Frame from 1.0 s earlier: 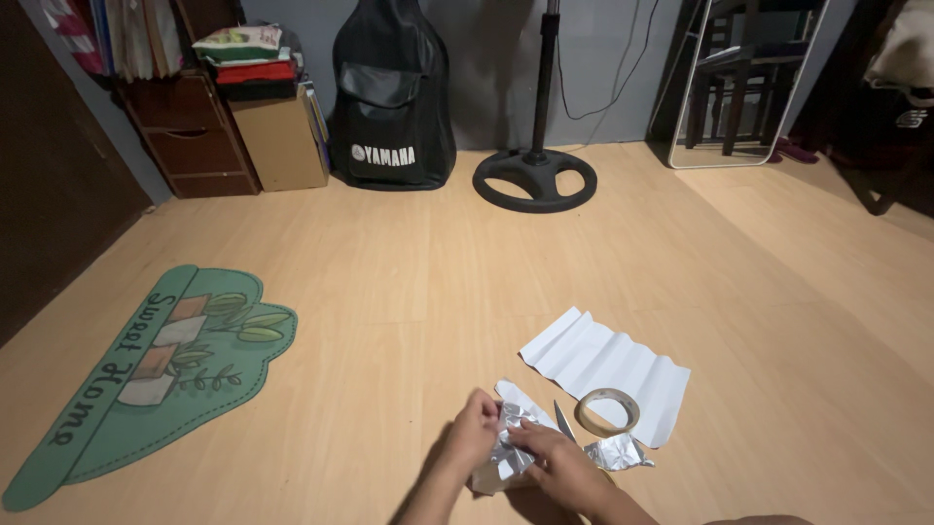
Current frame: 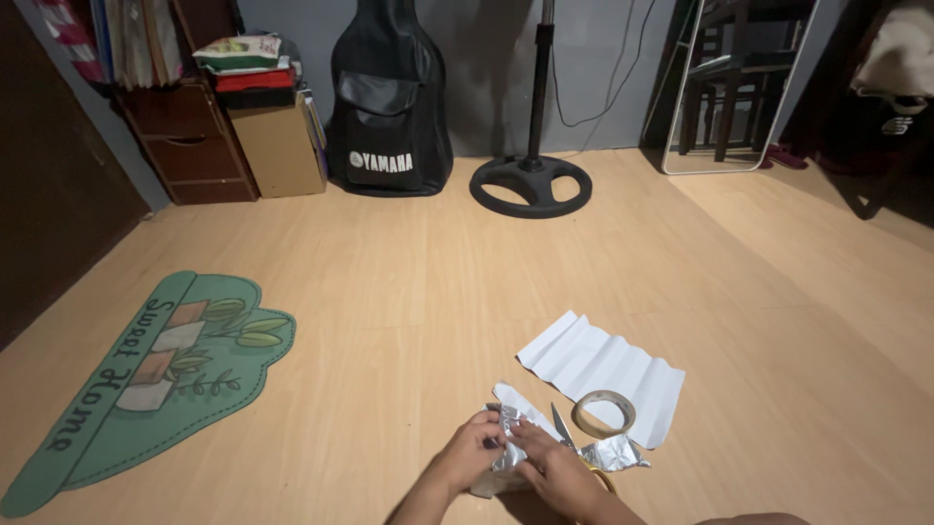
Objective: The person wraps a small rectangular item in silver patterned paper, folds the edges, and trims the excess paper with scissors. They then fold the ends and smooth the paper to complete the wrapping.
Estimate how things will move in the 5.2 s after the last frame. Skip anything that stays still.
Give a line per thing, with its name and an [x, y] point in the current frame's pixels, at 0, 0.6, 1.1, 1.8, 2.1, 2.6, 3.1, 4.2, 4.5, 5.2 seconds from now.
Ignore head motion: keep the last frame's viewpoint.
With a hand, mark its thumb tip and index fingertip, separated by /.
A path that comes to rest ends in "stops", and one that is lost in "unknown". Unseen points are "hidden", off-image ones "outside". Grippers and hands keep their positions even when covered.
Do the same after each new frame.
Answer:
left hand: [508, 452]/[507, 445] [505, 466]/[503, 445] [497, 457]/[492, 442] [493, 440]/[491, 443] [494, 445]/[487, 442] [498, 438]/[491, 444] [496, 442]/[492, 447] [514, 466]/[501, 436] [509, 462]/[502, 434] [495, 473]/[502, 431]
right hand: [519, 468]/[509, 438] [517, 462]/[510, 452] [514, 443]/[512, 440] [508, 431]/[513, 434] [509, 434]/[517, 427] [520, 423]/[525, 423] [511, 447]/[502, 427] [511, 472]/[518, 454] [516, 473]/[524, 452] [504, 447]/[522, 436]

